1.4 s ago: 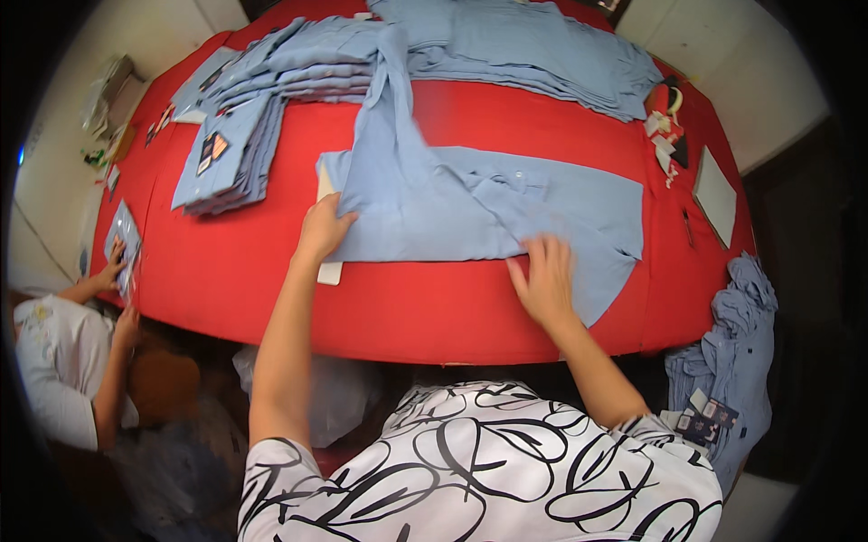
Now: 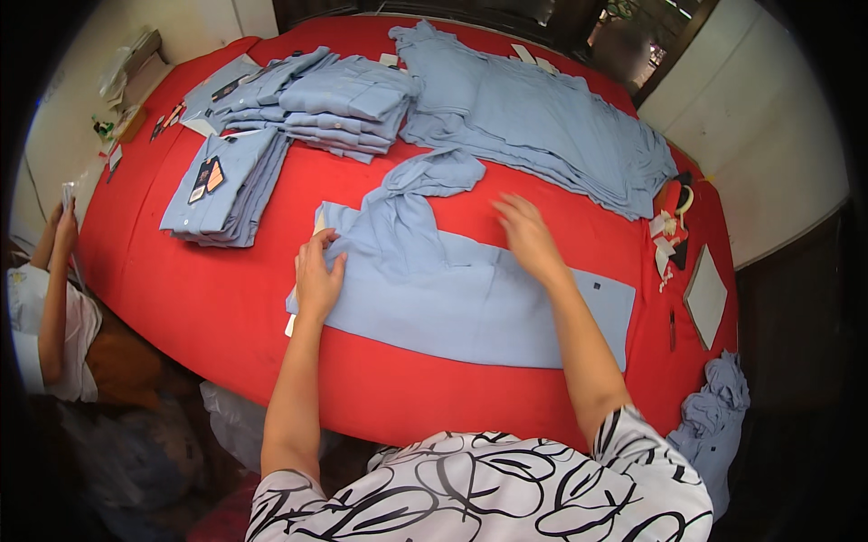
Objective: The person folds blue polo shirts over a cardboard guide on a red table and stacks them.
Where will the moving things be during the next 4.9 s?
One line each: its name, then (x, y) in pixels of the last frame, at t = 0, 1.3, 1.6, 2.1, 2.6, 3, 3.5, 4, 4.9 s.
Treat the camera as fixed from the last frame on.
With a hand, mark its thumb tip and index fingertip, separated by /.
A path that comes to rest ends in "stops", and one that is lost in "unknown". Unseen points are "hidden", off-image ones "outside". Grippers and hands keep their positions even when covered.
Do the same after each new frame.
light blue shirt: (461, 295) (480, 304) (479, 301) (482, 304) (477, 300) (447, 294) (441, 293) (443, 297) (420, 292)
left hand: (343, 257)/(336, 238) (441, 290)/(440, 267) (480, 312)/(472, 270) (484, 309)/(481, 281) (498, 326)/(500, 298) (473, 308)/(479, 283) (547, 303)/(568, 297) (554, 303)/(559, 295) (537, 287)/(518, 287)
right hand: (500, 226)/(497, 202) (498, 276)/(495, 261) (507, 247)/(503, 255) (624, 324)/(631, 329) (590, 322)/(607, 306) (512, 332)/(516, 310) (563, 318)/(564, 310) (578, 318)/(579, 302) (536, 333)/(529, 305)

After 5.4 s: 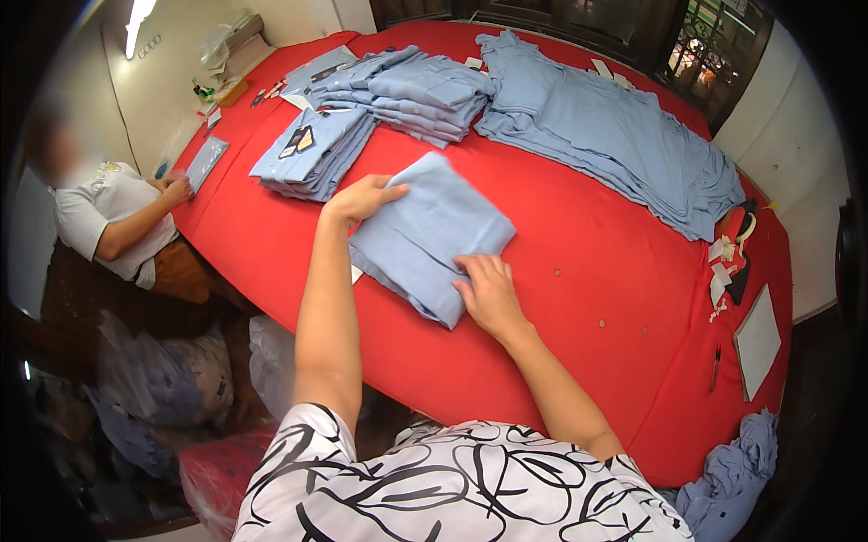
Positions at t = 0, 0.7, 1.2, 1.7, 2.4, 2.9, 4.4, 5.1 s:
light blue shirt: (431, 237) (433, 252) (440, 276) (470, 287) (511, 272) (509, 280) stops
left hand: (408, 188)/(411, 195) (396, 212)/(381, 209) (389, 227)/(379, 234) (415, 281)/(399, 291) (449, 332)/(452, 331) (442, 318)/(436, 315) (495, 357)/(513, 338) (442, 312)/(435, 292)
right hand: (460, 278)/(462, 268) (473, 274)/(476, 270) (487, 308)/(495, 310) (537, 279)/(544, 262) (446, 309)/(443, 280) (542, 356)/(546, 350) (564, 265)/(573, 262) (534, 349)/(549, 327)

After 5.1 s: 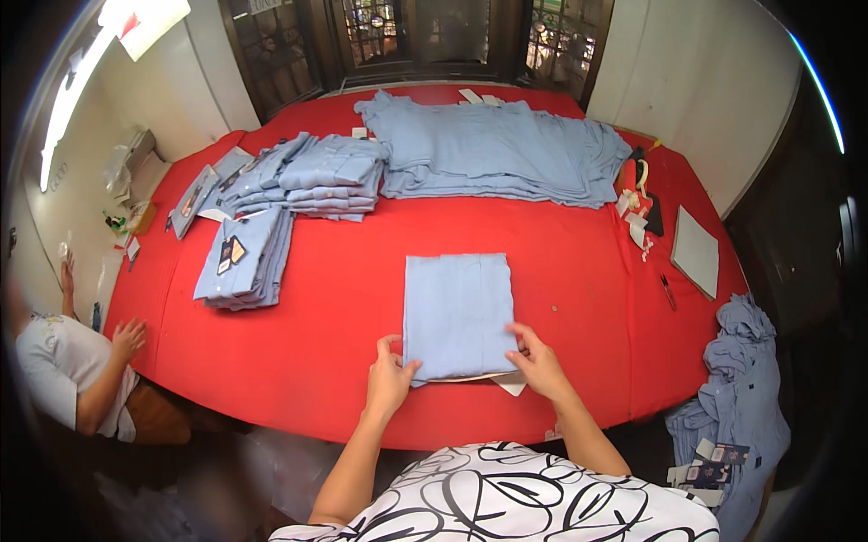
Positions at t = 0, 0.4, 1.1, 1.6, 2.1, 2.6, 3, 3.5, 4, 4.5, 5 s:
light blue shirt: (458, 314) (461, 338) (453, 344) stops
left hand: (418, 360)/(403, 348) (387, 292)/(389, 288) (404, 286)/(403, 282) (407, 286)/(405, 282) (402, 286)/(397, 280) (445, 350)/(426, 328) (442, 350)/(426, 326) (448, 383)/(434, 342) (446, 382)/(430, 339) (402, 333)/(383, 329) (407, 319)/(411, 291)
right hand: (508, 354)/(511, 331) (536, 279)/(529, 262) (492, 277)/(494, 277) (493, 281)/(496, 281) (491, 277)/(493, 278) (490, 279)/(493, 278) (490, 277)/(493, 272) (459, 373)/(462, 366) (476, 326)/(480, 328) (503, 297)/(507, 277) (493, 312)/(485, 290)

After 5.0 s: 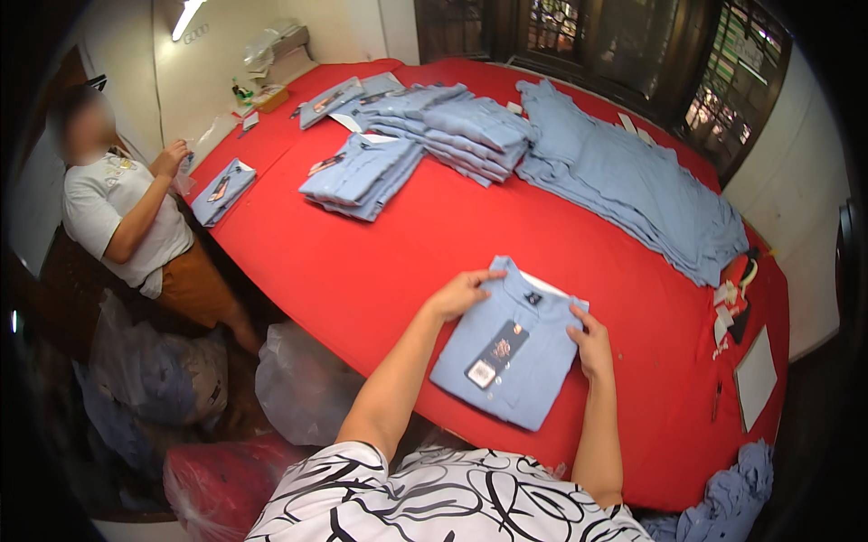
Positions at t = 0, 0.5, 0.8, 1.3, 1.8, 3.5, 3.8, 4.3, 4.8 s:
light blue shirt: (513, 344) (361, 229) (356, 162) (360, 175) (358, 164) stops
light blue shirt: (627, 176) (627, 176) (627, 176) (627, 176) (627, 176) (627, 176) (623, 182) (558, 375) (525, 411)
left hand: (487, 297)/(503, 273) (327, 178)/(345, 151) (329, 128)/(341, 113) (341, 144)/(344, 138) (141, 426)/(157, 443) (593, 203)/(600, 194) (601, 199)/(605, 198) (605, 289)/(606, 267) (446, 392)/(450, 384)
right hand: (565, 331)/(568, 307) (425, 202)/(424, 177) (382, 142)/(392, 122) (396, 173)/(407, 154) (673, 480)/(610, 463) unknown

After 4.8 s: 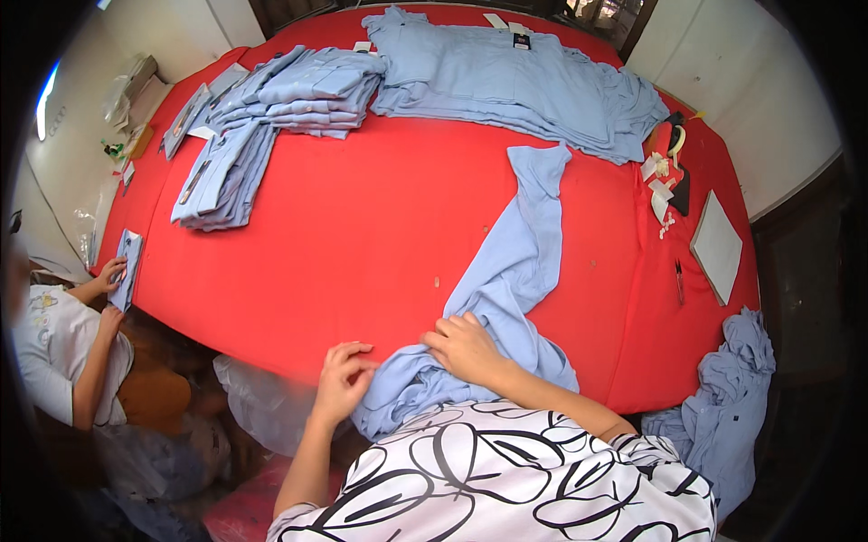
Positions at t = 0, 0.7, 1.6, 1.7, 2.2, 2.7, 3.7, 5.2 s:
light blue shirt: (475, 346) (507, 335) (457, 250) (454, 250) (445, 249) (438, 276) (468, 272) (456, 269)
cardboard sheet: (716, 247) (716, 247) (716, 247) (716, 247) (716, 247) (716, 247) (723, 248) (372, 249)
left hand: (373, 364)/(375, 354) (293, 316)/(291, 303) (300, 147)/(306, 158) (292, 155)/(298, 170) (303, 320)/(287, 317) (322, 207)/(309, 196) (330, 170)/(329, 160) (288, 230)/(293, 218)
right hand: (433, 350)/(426, 337) (689, 444)/(684, 452) (556, 318)/(568, 297) (557, 319)/(568, 298) (605, 358)/(615, 355) (541, 205)/(542, 189) (703, 211)/(723, 212) (418, 209)/(412, 197)

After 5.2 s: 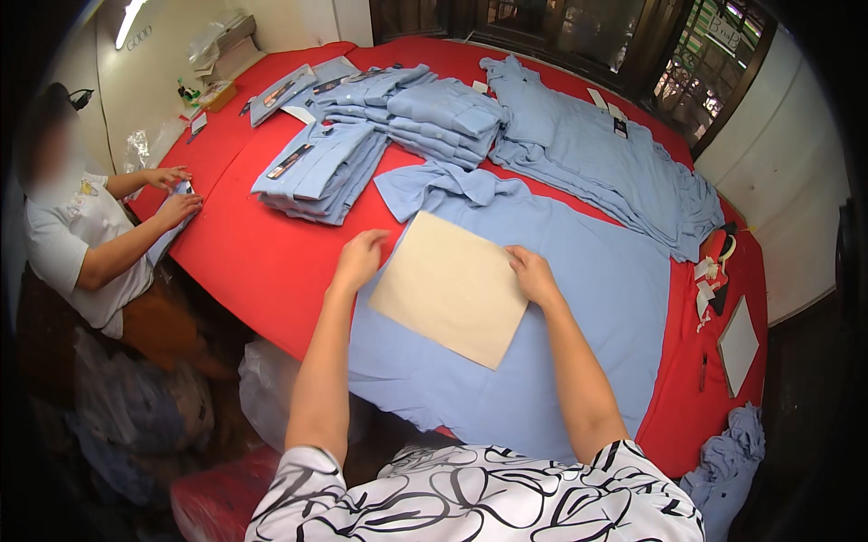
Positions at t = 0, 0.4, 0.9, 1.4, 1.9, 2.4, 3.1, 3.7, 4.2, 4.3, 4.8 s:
light blue shirt: (529, 325) (527, 319) (516, 314) (516, 314) (517, 310) (512, 324) (518, 334) (516, 351) (509, 351) (510, 351) (500, 346)
cardboard sheet: (450, 287) (452, 295) (439, 275) (443, 273) (443, 272) (437, 284) stops
left hand: (378, 246)/(385, 236) (413, 211)/(411, 202) (380, 206)/(377, 203) (365, 271)/(361, 255) (446, 288)/(427, 247) (435, 286)/(419, 255) (412, 279)/(431, 267) (405, 283)/(428, 267) (398, 291)/(428, 274) (402, 293)/(428, 278) (414, 304)/(418, 294)
right hand: (509, 262)/(504, 249) (509, 264)/(504, 252) (497, 241)/(493, 237) (501, 236)/(493, 229) (475, 199)/(475, 185) (420, 240)/(419, 220) (609, 252)/(603, 234) (652, 354)/(664, 335) (620, 327)/(642, 313) (623, 338)/(645, 325) (452, 392)/(446, 377)

